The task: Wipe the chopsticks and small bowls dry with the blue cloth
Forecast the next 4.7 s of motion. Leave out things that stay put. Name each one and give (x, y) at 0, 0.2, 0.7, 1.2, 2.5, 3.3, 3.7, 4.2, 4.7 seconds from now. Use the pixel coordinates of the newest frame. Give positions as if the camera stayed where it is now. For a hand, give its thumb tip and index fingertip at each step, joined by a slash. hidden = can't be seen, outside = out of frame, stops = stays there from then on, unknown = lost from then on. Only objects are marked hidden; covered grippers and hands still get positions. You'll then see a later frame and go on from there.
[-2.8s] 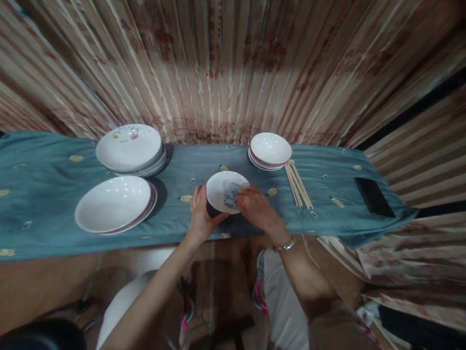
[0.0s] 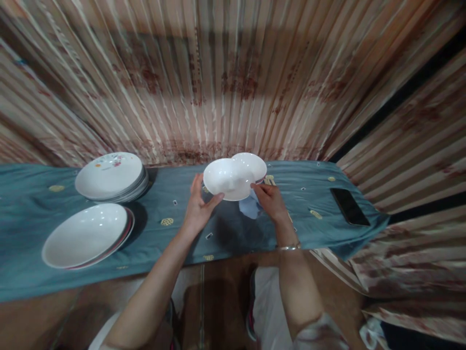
small white bowl: (229, 179) (244, 164) (249, 166) stops
small white bowl: (86, 235) (86, 235) (86, 235) (86, 235) (88, 237) (57, 244) (139, 218) (188, 215) (188, 213)
blue cloth: (250, 205) (255, 196) (254, 191) hidden (134, 260) (115, 265) (184, 253) (217, 244) (192, 211)
left hand: (222, 195)/(207, 173) (237, 175)/(227, 153) (239, 170)/(235, 156) (239, 170)/(231, 154) (61, 250)/(25, 256) unknown
right hand: (251, 184)/(258, 198) (261, 180)/(257, 187) (260, 181)/(257, 185) (256, 183)/(256, 182) (127, 240)/(132, 214) (100, 240)/(106, 218) (176, 234)/(176, 210) (214, 227)/(213, 213) (196, 214)/(192, 206)

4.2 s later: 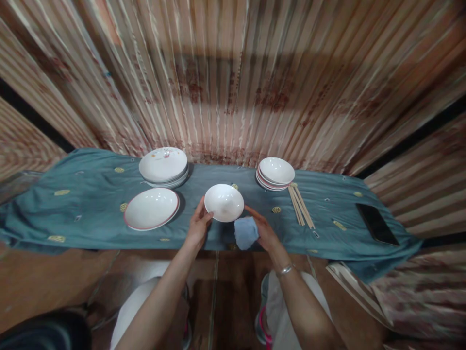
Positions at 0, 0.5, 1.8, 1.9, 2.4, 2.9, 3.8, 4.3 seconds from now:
small white bowl: (224, 203) (224, 202) (233, 202) stops
blue cloth: (245, 232) (225, 201) (221, 195) (224, 192) (239, 189) (243, 196) (233, 219) (223, 209)
left hand: (216, 212)/(206, 196) (217, 210)/(209, 194) (219, 202)/(218, 195) (221, 203)/(219, 195) (223, 205)/(220, 195) (224, 204)/(221, 195) (222, 203)/(220, 195) (218, 202)/(222, 196)
right hand: (246, 216)/(243, 207) (229, 204)/(225, 197) (223, 202)/(216, 189) (225, 200)/(220, 187) (240, 197)/(237, 184) (247, 206)/(242, 197) (235, 226)/(229, 221) (224, 219)/(217, 206)

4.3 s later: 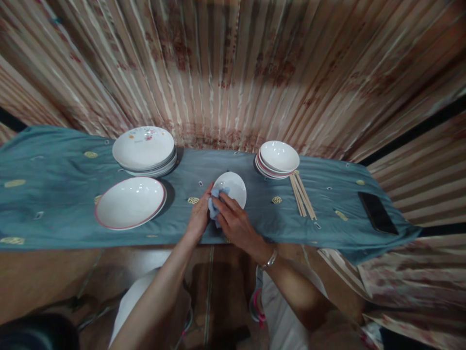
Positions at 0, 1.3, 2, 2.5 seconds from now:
blue cloth: (217, 202) (234, 179) (229, 197) (221, 200)
left hand: (211, 195)/(216, 186) (220, 198)/(216, 184) stops
right hand: (219, 214)/(210, 199) (232, 192)/(227, 179) (233, 207)/(226, 204) (223, 206)/(213, 196)

